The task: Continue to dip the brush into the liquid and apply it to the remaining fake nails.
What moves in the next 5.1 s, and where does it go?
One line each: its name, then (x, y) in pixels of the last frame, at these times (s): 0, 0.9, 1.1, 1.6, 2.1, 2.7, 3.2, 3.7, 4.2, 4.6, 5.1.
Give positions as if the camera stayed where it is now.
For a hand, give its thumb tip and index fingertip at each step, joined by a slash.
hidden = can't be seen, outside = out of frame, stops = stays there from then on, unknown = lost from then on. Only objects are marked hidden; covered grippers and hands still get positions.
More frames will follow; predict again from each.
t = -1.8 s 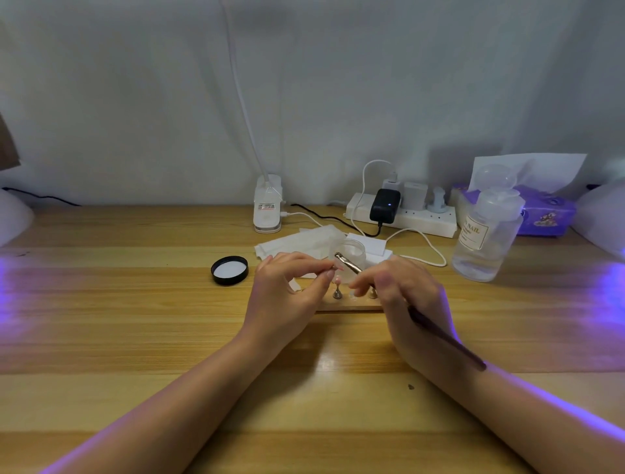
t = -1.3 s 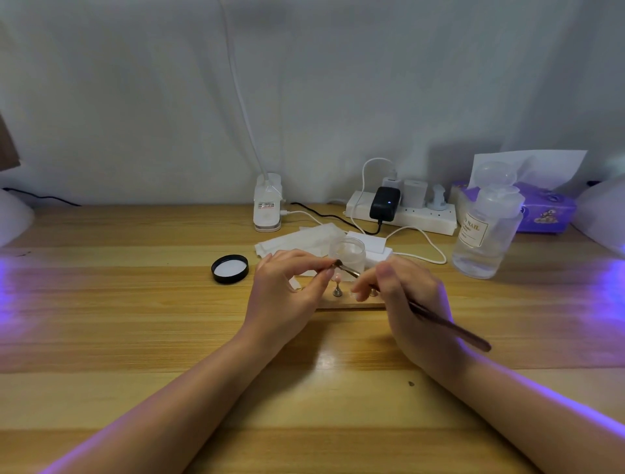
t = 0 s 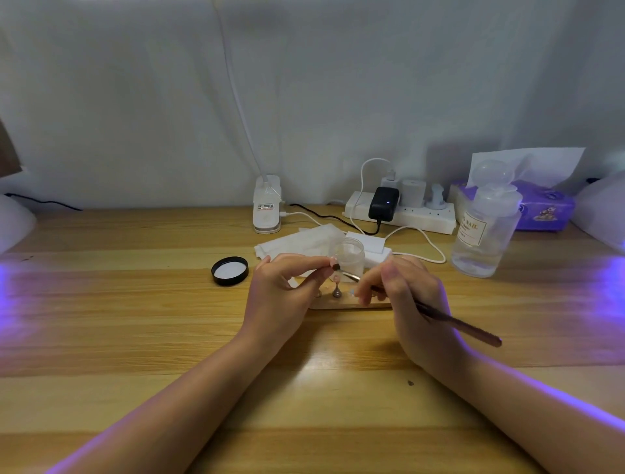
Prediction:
right hand: (385, 258)/(360, 289) (392, 259)/(364, 295) (386, 257)/(357, 286) (375, 262)/(353, 288) (377, 264)/(353, 299) (389, 257)/(362, 291) (385, 257)/(358, 283) (381, 261)/(353, 288) (379, 263)/(353, 295) (378, 265)/(352, 298) (383, 265)/(360, 304)

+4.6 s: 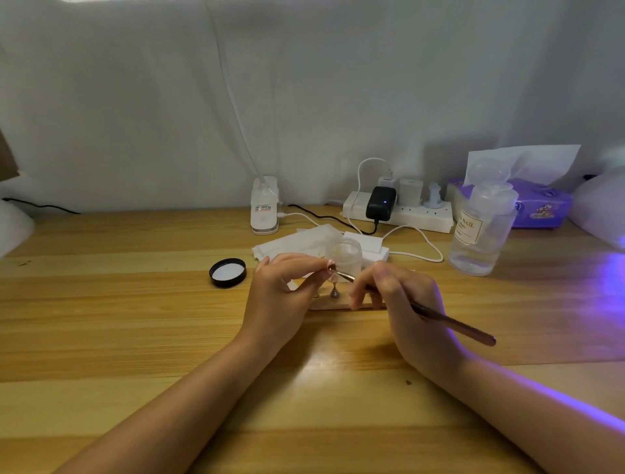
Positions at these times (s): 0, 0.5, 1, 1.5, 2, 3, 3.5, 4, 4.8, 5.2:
brown-handled nail brush: (413, 306) (426, 308) (394, 289) (399, 291) (399, 285) (414, 282) (406, 296) (401, 300) (414, 227) (360, 215)
pink fake nail on metal stand: (330, 265) (332, 266) (339, 273) (345, 272) (355, 281) (351, 286) stops
pink fake nail on metal stand: (370, 289) (370, 289) (370, 289) (370, 289) (370, 289) (367, 287) (364, 285) (352, 283) (331, 262) (324, 256)
left hand: (329, 272)/(335, 248) (330, 272)/(337, 250) (342, 280)/(346, 254) (347, 285)/(349, 266) (359, 303)/(332, 256) (350, 304)/(330, 263) (351, 302)/(332, 261) (357, 296)/(345, 287) (336, 273)/(341, 254) (328, 270)/(335, 255)
right hand: (374, 265)/(349, 298) (379, 265)/(357, 304) (337, 283)/(348, 252) (340, 276)/(349, 259) (352, 275)/(353, 260) (364, 281)/(365, 268) (358, 285)/(361, 271) (343, 283)/(354, 263) (366, 208)/(373, 227) (319, 223)/(346, 237)

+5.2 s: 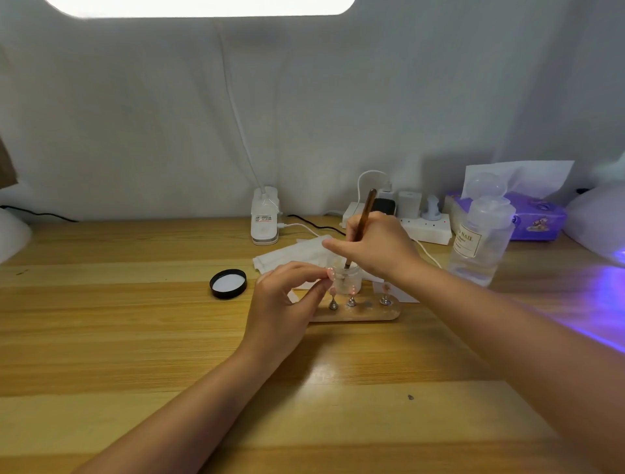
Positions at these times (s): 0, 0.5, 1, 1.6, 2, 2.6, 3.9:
brown-handled nail brush: (361, 228) (404, 222) (451, 257) (427, 312) (427, 314) (441, 315) (439, 314)
pink fake nail on metal stand: (330, 274) (331, 274) (332, 275) (342, 281) stops
left hand: (329, 282)/(337, 268) (329, 283)/(337, 267) (332, 283)/(340, 271) (329, 288)/(344, 279) stops
right hand: (321, 235)/(347, 249) (372, 200)/(378, 228) (421, 222)/(391, 239) (398, 267)/(359, 284) (400, 265)/(361, 283) (403, 267)/(373, 296) (403, 269)/(372, 301)

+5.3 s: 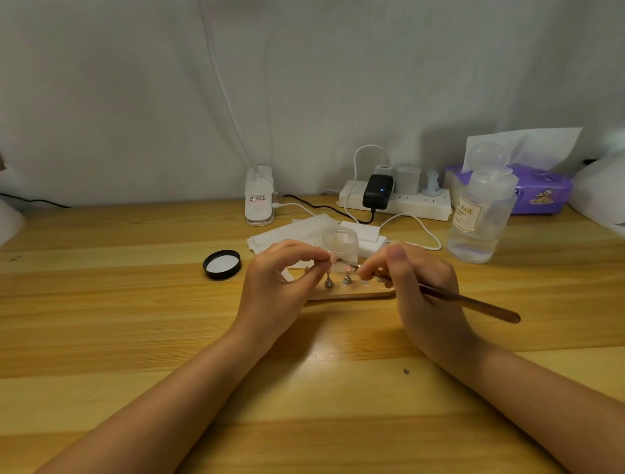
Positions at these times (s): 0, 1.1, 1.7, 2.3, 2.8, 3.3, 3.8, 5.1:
brown-handled nail brush: (429, 290) (416, 283) (428, 289) (432, 289) (430, 287) (419, 286) (411, 289) (417, 289)
right hand: (390, 242)/(359, 269) (380, 245)/(348, 262) (378, 246)/(350, 275) (395, 243)/(358, 273) (397, 243)/(355, 268) (384, 243)/(354, 262) (374, 247)/(346, 267) (379, 247)/(348, 273)

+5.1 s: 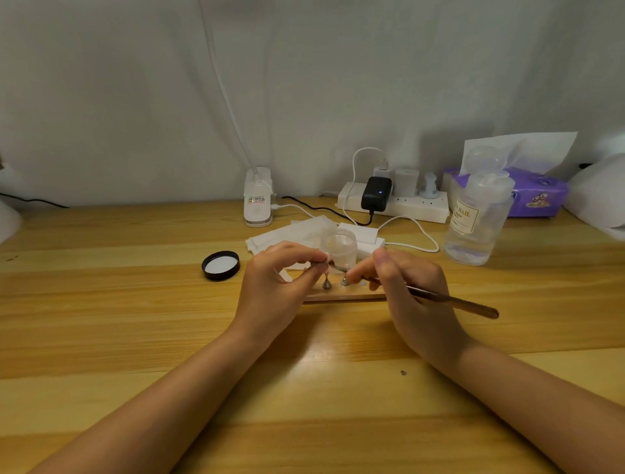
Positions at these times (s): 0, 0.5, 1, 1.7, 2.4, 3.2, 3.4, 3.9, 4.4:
brown-handled nail brush: (414, 290) (417, 295) (425, 293) (424, 286) (427, 291) (417, 290) (421, 292) (415, 291) (421, 291)
right hand: (378, 249)/(346, 275) (380, 250)/(348, 284) (386, 246)/(353, 276) (393, 242)/(358, 260) (394, 244)/(358, 270) (380, 246)/(350, 272) (384, 244)/(351, 267) (380, 247)/(347, 268) (385, 246)/(351, 268)

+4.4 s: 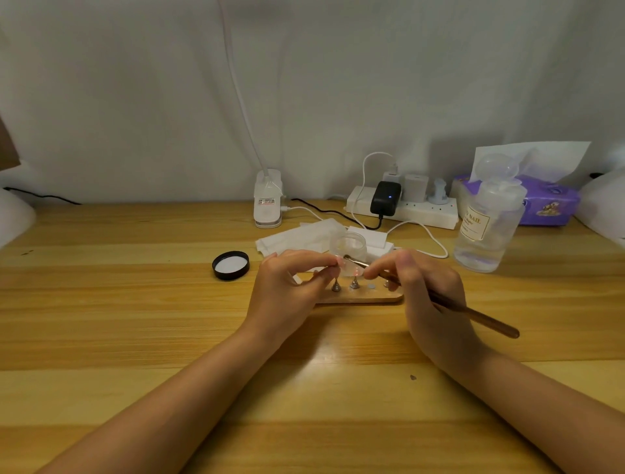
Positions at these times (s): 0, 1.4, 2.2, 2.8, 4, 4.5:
brown-handled nail brush: (433, 296) (413, 305) (409, 302) (424, 301) (418, 294) (413, 295)
right hand: (398, 250)/(363, 271) (372, 266)/(356, 281) (369, 263)/(353, 276) (386, 256)/(362, 278) (385, 250)/(355, 268) (378, 256)/(352, 276)

